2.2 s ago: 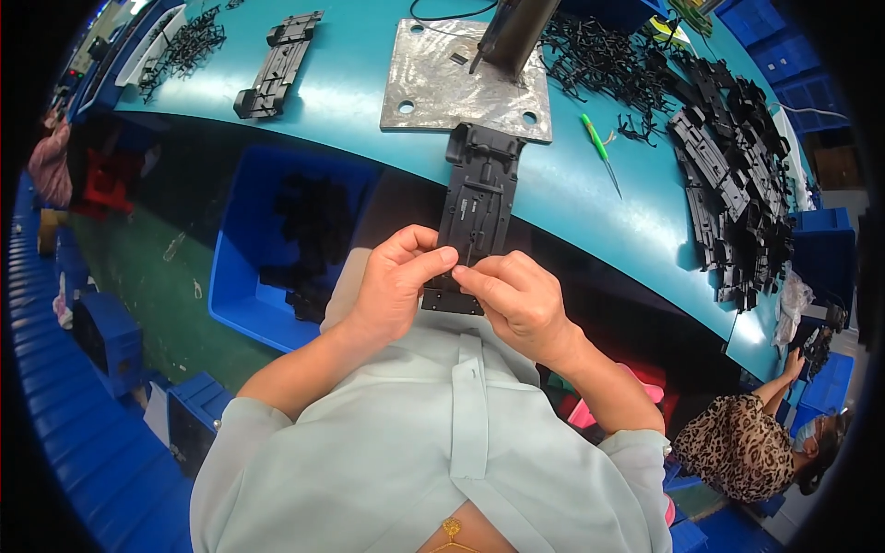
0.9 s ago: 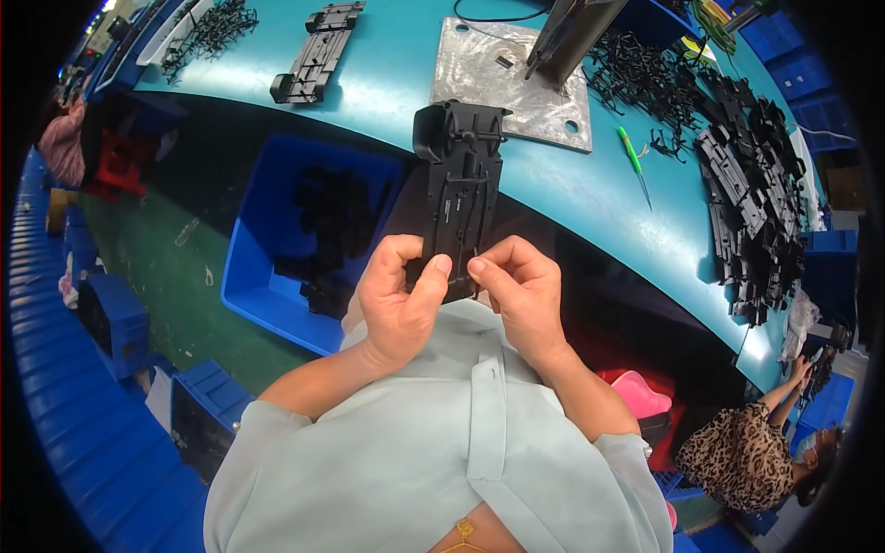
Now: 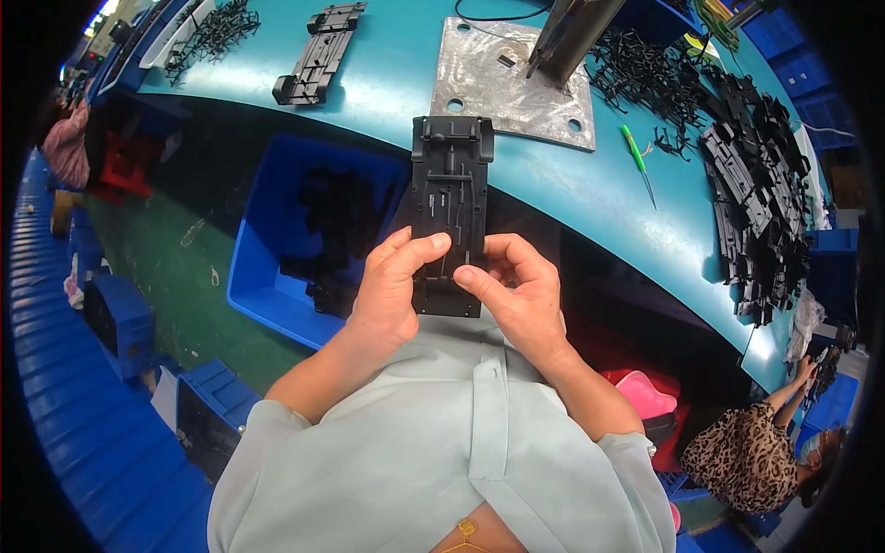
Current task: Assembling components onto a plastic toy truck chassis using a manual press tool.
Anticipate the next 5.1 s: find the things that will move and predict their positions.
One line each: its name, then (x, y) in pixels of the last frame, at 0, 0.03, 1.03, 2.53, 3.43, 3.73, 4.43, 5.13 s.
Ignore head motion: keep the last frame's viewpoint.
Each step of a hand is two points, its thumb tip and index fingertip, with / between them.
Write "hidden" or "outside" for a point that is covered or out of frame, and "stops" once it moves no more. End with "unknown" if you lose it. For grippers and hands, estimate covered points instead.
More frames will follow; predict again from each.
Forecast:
black plastic toy truck chassis: (449, 214) (450, 214) (451, 208) (528, 229) (558, 172) (557, 133) (557, 106) (555, 105)
left hand: (438, 237)/(450, 226) (438, 238)/(450, 227) (431, 237)/(428, 271) (469, 269)/(483, 236) (484, 156)/(501, 171) (482, 108)/(506, 121) (482, 70)/(507, 86) (480, 66)/(504, 84)
right hand: (460, 273)/(471, 253) (460, 273)/(470, 254) (462, 261)/(466, 259) (503, 256)/(492, 248) (564, 181)/(534, 181) (565, 142)/(531, 137) (566, 112)/(533, 104) (565, 106)/(532, 102)

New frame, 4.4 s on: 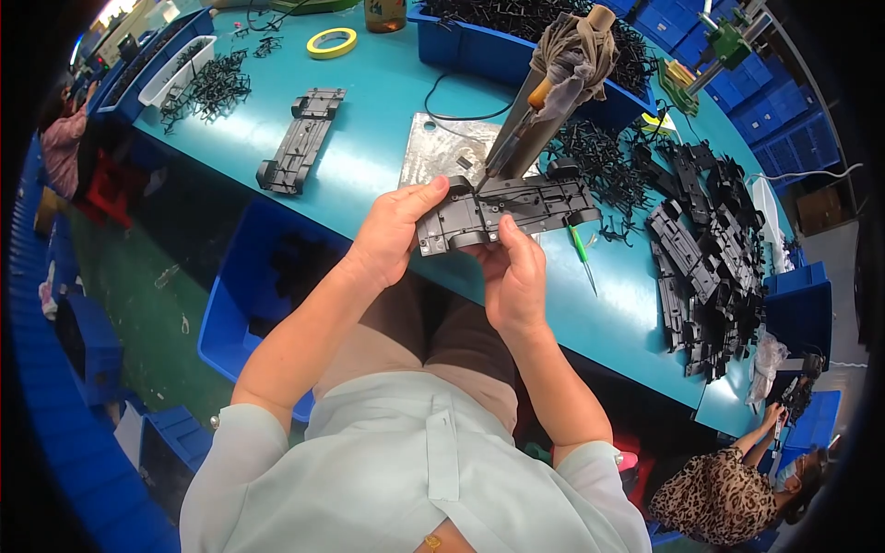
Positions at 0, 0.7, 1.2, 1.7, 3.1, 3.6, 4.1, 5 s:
black plastic toy truck chassis: (503, 210) (501, 210) (501, 208) (500, 208) (488, 196) stops
left hand: (439, 177)/(461, 189) (437, 173)/(458, 188) (439, 169)/(458, 188) (437, 169)/(454, 190) (429, 157)/(447, 172) stops

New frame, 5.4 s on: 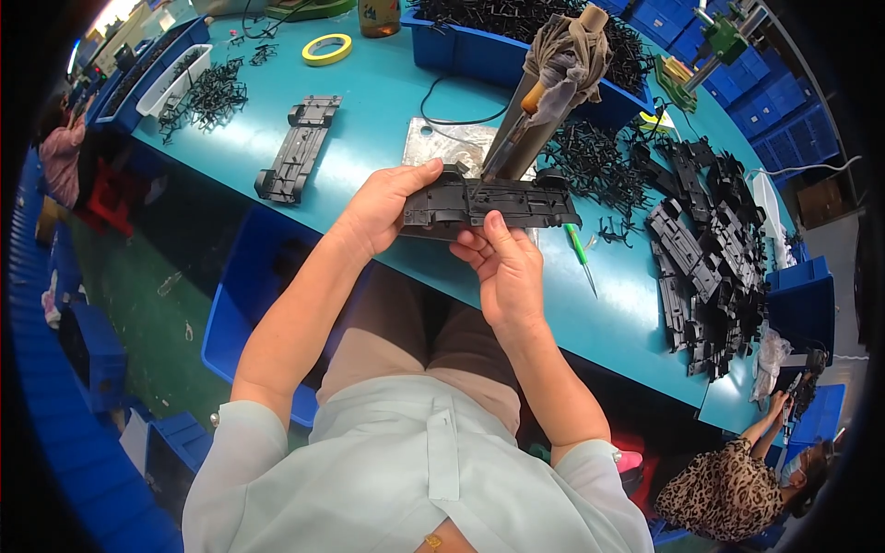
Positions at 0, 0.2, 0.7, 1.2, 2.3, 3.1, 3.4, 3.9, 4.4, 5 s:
black plastic toy truck chassis: (488, 203) (493, 218) (513, 285) (418, 276) (343, 361) (501, 274) (495, 252) (494, 214) (492, 194) (493, 192)
left hand: (436, 161)/(449, 178) (437, 180)/(450, 199) (458, 303)/(463, 286) (424, 317)/(439, 286) (365, 325)/(402, 327) (452, 276)/(455, 264) (447, 245)/(453, 243) (438, 190)/(438, 197) (439, 166)/(438, 176) (443, 161)/(441, 173)
right hand: (497, 211)/(481, 222) (502, 231)/(487, 238) (501, 321)/(493, 311) (461, 344)/(462, 333) (408, 390)/(410, 388) (498, 295)/(478, 302) (499, 271)/(477, 278) (495, 224)/(475, 233) (496, 201)/(474, 210) (498, 197)/(477, 208)

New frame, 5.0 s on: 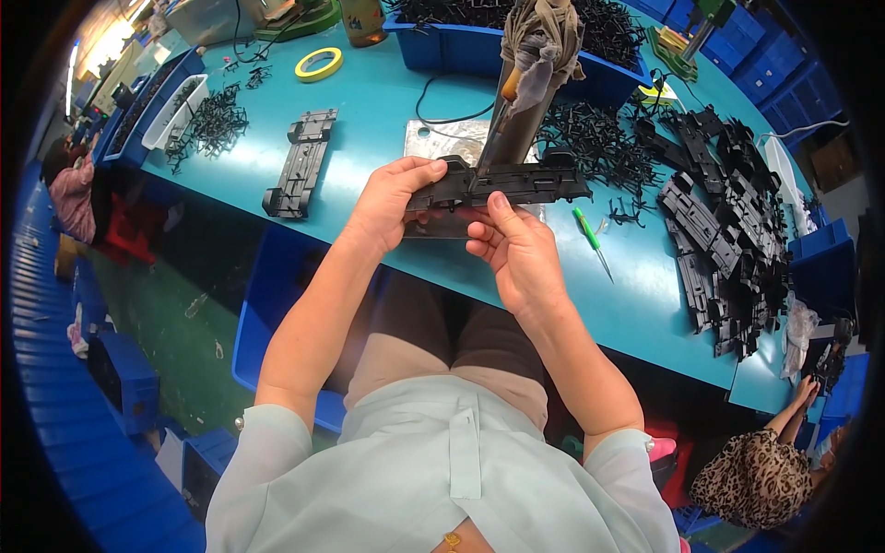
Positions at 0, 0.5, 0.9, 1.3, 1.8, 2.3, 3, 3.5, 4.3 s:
black plastic toy truck chassis: (495, 187) (494, 188) (495, 187) (494, 187) (495, 186) (495, 185) (497, 186) (509, 253) (451, 360)
left hand: (441, 161)/(442, 173) (440, 164)/(440, 174) (441, 163)/(441, 173) (441, 163)/(441, 174) (441, 163)/(440, 174) (441, 161)/(439, 175) (443, 159)/(441, 172) (429, 233)/(427, 216) (440, 332)/(444, 307)
right hand: (499, 191)/(481, 204) (497, 192)/(478, 205) (497, 192)/(478, 203) (496, 190)/(481, 205) (496, 189)/(479, 204) (495, 190)/(478, 203) (498, 190)/(480, 203) (492, 279)/(479, 286) (492, 323)/(498, 304)

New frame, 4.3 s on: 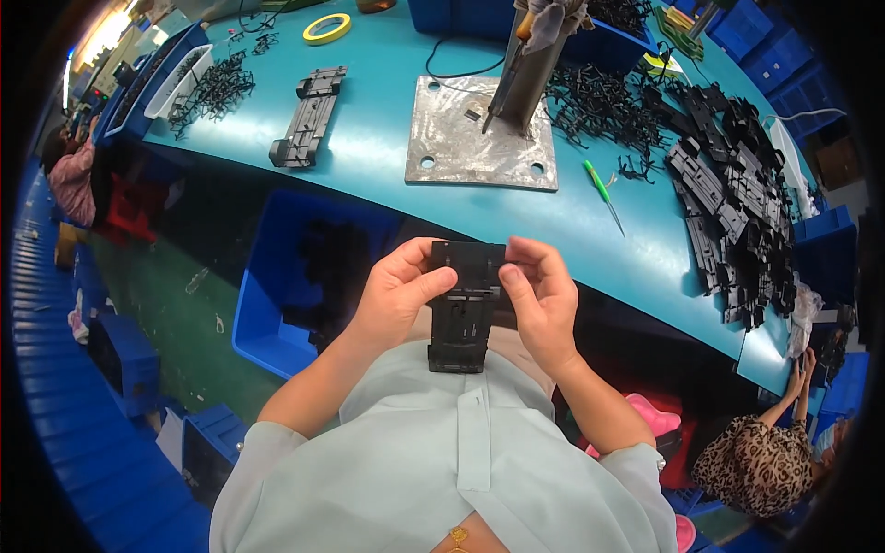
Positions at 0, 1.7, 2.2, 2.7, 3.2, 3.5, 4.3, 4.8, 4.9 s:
black plastic toy truck chassis: (462, 307) (462, 323) stops
left hand: (451, 275)/(455, 250) (449, 276)/(448, 274) (442, 272)/(439, 266) (446, 285)/(442, 277) (449, 288)/(446, 276) (451, 291)/(445, 281) (441, 287)/(438, 275) (447, 295)/(445, 274) (449, 295)/(447, 275)
right hand: (504, 269)/(511, 250) (492, 276)/(495, 277) (482, 283)/(493, 270) (487, 287)/(494, 282) (488, 287)/(494, 280) (489, 287)/(497, 285) (483, 291)/(486, 279) (485, 288)/(491, 281) (487, 289)/(494, 274)

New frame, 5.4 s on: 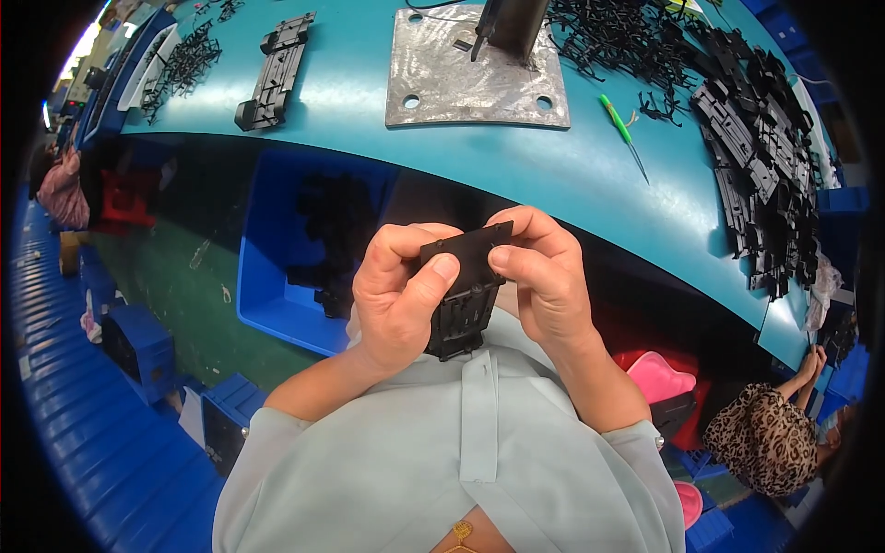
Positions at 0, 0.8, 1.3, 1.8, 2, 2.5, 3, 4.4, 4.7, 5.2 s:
black plastic toy truck chassis: (465, 293) (455, 292) (456, 298) (459, 298) (458, 297) (459, 301) (442, 251) (479, 239) (479, 217) (479, 180)
left hand: (445, 266)/(441, 248) (445, 252)/(456, 233) (445, 263)/(457, 243) (446, 264)/(458, 244) (444, 259)/(456, 239) (448, 265)/(458, 242) (424, 219)/(435, 193) (432, 153)/(459, 153) (439, 126)/(465, 129) (445, 77)/(468, 86)
right hand: (499, 254)/(492, 235) (481, 253)/(494, 240) (480, 260)/(489, 259) (479, 262)/(490, 261) (479, 259)/(489, 254) (483, 261)/(494, 257) (434, 277)/(468, 199) (528, 168)/(507, 165) (529, 142)/(510, 143) (539, 105)/(522, 112)

